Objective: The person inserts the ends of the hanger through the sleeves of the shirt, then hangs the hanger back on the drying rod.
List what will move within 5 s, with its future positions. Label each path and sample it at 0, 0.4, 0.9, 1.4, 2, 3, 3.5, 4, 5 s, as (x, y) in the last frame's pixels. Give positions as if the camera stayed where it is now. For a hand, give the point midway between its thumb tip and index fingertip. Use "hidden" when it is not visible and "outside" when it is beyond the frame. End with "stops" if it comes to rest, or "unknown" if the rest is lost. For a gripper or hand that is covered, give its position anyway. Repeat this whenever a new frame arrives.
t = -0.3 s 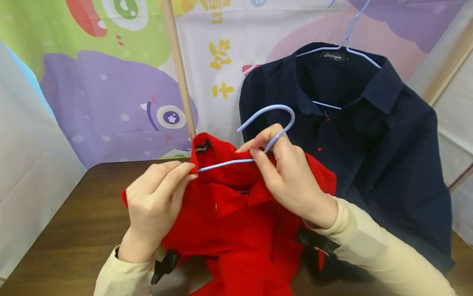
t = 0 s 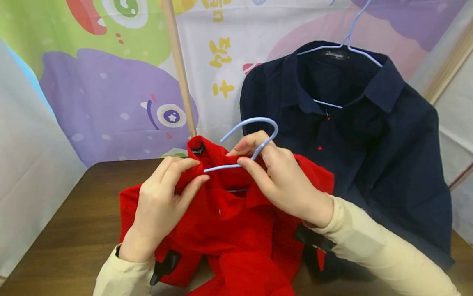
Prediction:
red collared shirt: (233, 229) (226, 225) (227, 217) (223, 215) (222, 216) (223, 221) (227, 231) (233, 232) (248, 220)
light blue wire hanger: (250, 162) (239, 152) (222, 143) (208, 135) (199, 131) (200, 133) (229, 143) (245, 152) (269, 132)
left hand: (202, 168) (186, 162) (169, 157) (157, 152) (144, 147) (150, 151) (178, 152) (196, 155) (206, 159)
right hand: (235, 155) (253, 149) (288, 137) (318, 127) (308, 152) (309, 157) (281, 173) (272, 171) (300, 154)

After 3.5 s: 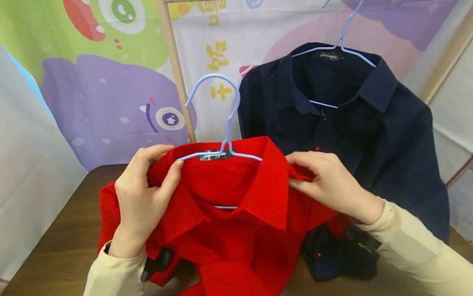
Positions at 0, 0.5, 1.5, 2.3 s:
red collared shirt: (225, 230) (231, 231) (246, 220) (274, 192)
light blue wire hanger: (226, 144) (242, 153) (266, 133) (298, 91)
left hand: (176, 154) (194, 157) (204, 160) (220, 129)
right hand: (278, 172) (269, 171) (297, 153) (340, 126)

